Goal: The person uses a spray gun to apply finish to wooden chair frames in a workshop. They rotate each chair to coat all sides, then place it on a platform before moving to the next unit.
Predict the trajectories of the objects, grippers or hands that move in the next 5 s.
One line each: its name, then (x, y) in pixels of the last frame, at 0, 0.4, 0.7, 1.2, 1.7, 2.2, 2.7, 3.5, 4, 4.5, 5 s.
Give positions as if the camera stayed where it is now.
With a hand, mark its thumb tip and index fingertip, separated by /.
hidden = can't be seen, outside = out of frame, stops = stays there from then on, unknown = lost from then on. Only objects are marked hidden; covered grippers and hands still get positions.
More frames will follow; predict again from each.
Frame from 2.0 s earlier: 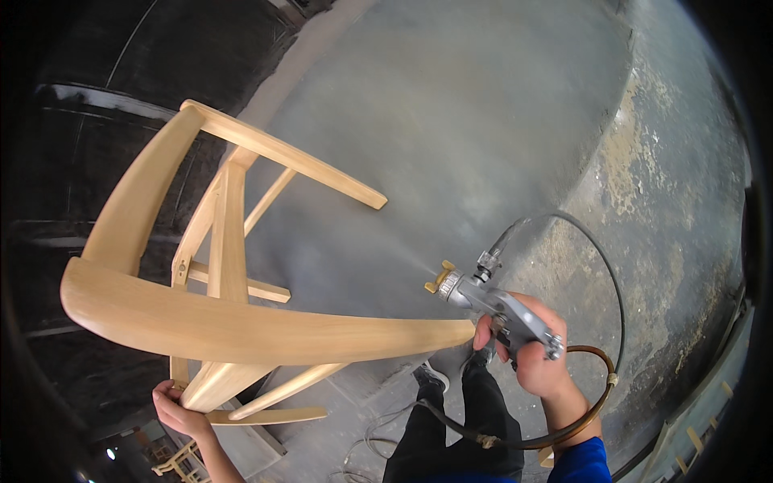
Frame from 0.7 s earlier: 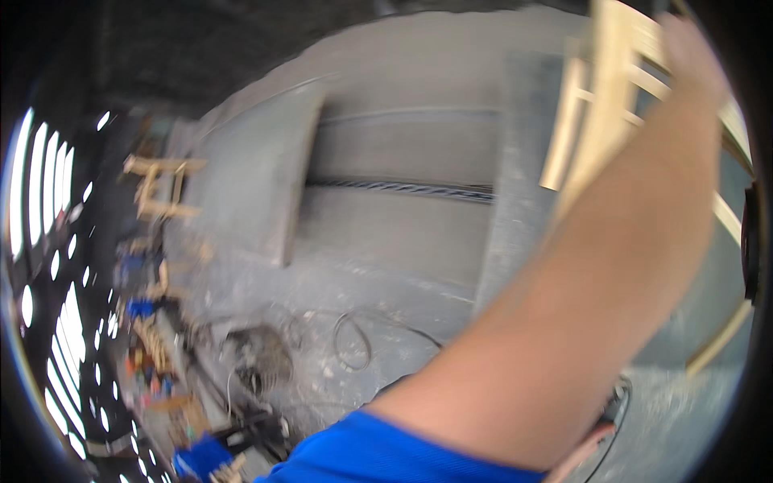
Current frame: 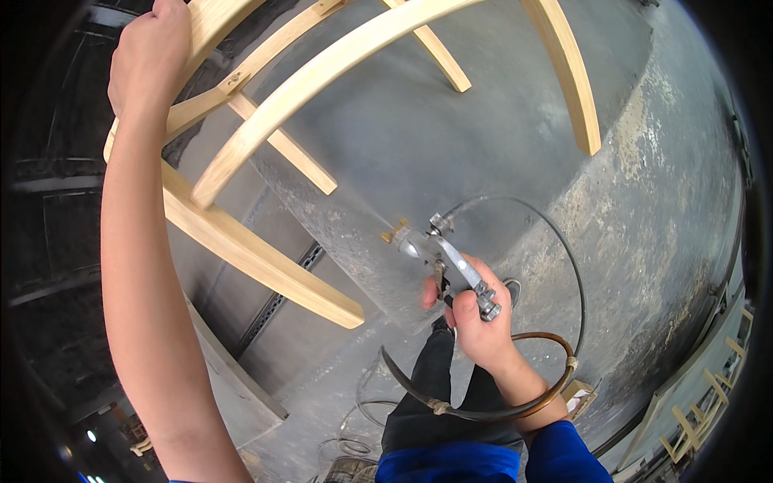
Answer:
wooden chair frame: (308, 85) (335, 67) outside outside outside outside outside (381, 13) (399, 16) (398, 19) outside
metal spray gun: (447, 263) (485, 314) outside hidden hidden hidden hidden hidden (744, 274) (723, 197) hidden
black spray hose: (483, 415) (506, 443) hidden hidden hidden hidden hidden hidden hidden hidden hidden
left hand: (167, 8)/(161, 33) outside/(166, 26) outside/(182, 15) (152, 60)/(176, 56) (98, 115)/(147, 82) (96, 133)/(140, 102) (188, 91)/(227, 101) (293, 126)/(323, 156) (293, 163)/(271, 90) (321, 150)/(313, 128) (358, 124)/(291, 112)
right hand: (452, 297)/(437, 261) (483, 341)/(475, 317) outside/(596, 450) unknown

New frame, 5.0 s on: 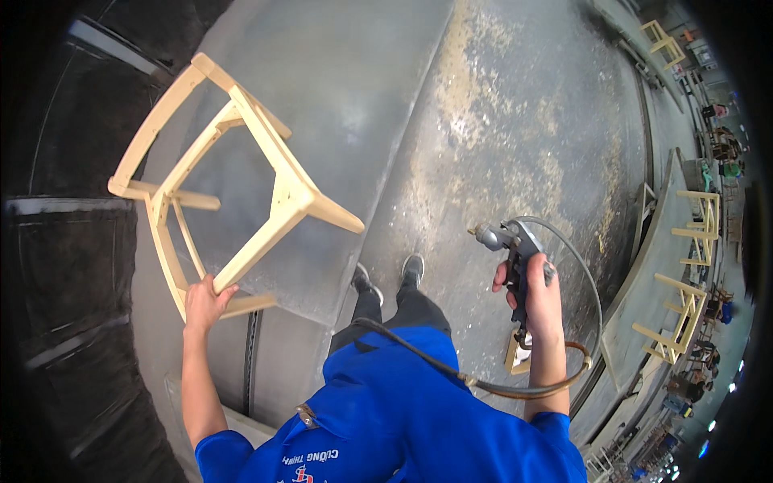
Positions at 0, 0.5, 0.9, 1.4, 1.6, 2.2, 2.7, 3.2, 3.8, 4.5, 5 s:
wooden chair frame: (230, 187) (220, 159) (224, 152) (209, 146) (202, 143) (195, 136) (201, 126) (200, 130) (215, 138) (224, 139) (238, 119)
metal spray gun: (517, 251) (532, 294) (499, 320) (431, 315) (380, 303) (372, 205) (415, 151) (327, 194) (305, 196) (324, 197) (358, 149)
black spray hose: (495, 389) (492, 429) (467, 430) (443, 434) (438, 433) (442, 365) (463, 331) (398, 277) (351, 254) (363, 255) (357, 234)
left hand: (235, 287)/(214, 291) (202, 207)/(181, 220) (187, 233)/(156, 248) (245, 238)/(242, 243) (247, 236)/(244, 243) (254, 233)/(252, 241) (257, 233)/(256, 240) (251, 239)/(249, 244) (264, 245)/(263, 251) (272, 243)/(272, 248) (275, 245)/(274, 248)
right hand: (536, 249)/(503, 257) (553, 311)/(523, 285) (508, 326)/(495, 311) (471, 387)/(428, 286) (418, 390)/(392, 272) (400, 261)/(375, 193) (444, 191)/(413, 148) (336, 198)/(329, 200) (298, 198)/(301, 201) (323, 201)/(322, 203) (370, 144)/(351, 158)

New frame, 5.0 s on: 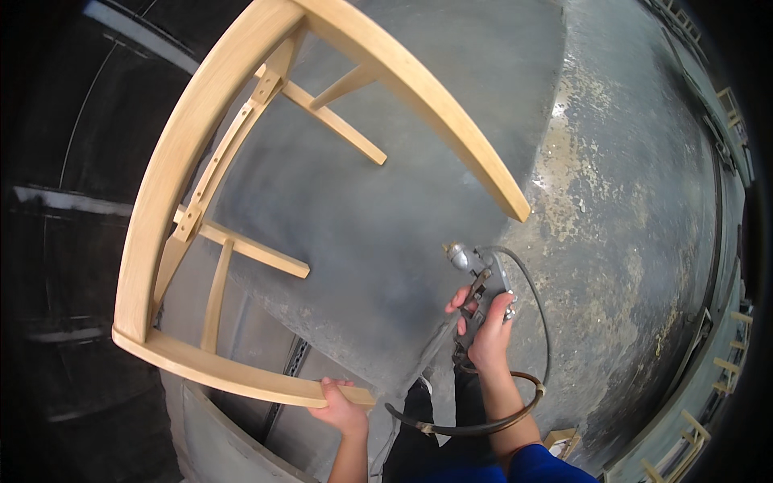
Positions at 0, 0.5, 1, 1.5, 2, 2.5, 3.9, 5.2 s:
wooden chair frame: (284, 193) (297, 180) (334, 132) (342, 94) (342, 94) (342, 94) (342, 94) hidden
metal spray gun: (483, 287) (519, 305) (577, 337) (551, 394) outside hidden (630, 98) outside
black spray hose: (459, 431) (496, 436) (553, 459) outside hidden outside (604, 470) outside
left hand: (324, 379)/(323, 381) (350, 378)/(347, 381) (406, 260)/(394, 263) (388, 382)/(385, 382) (354, 389)/(354, 387) (333, 434)/(337, 435) (350, 425)/(353, 425) outside
right hand: (509, 290)/(466, 293) (534, 302)/(508, 305) (593, 342)/(567, 337) (558, 403)/(545, 389) outside unknown

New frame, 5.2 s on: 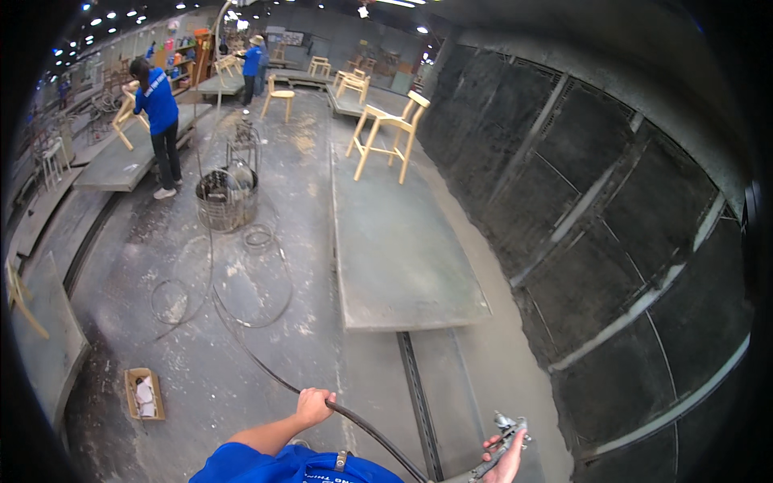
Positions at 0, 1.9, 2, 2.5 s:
metal spray gun: (505, 437) (354, 165) (349, 145) (348, 126)
black spray hose: (356, 420) (320, 166) (319, 150) (321, 131)
left hand: (334, 396)/(324, 403) (312, 151)/(307, 159) (310, 136)/(306, 145) (312, 123)/(309, 130)
right hand: (528, 426)/(508, 427) (354, 160)/(351, 164) (350, 142)/(346, 145) (347, 123)/(345, 126)

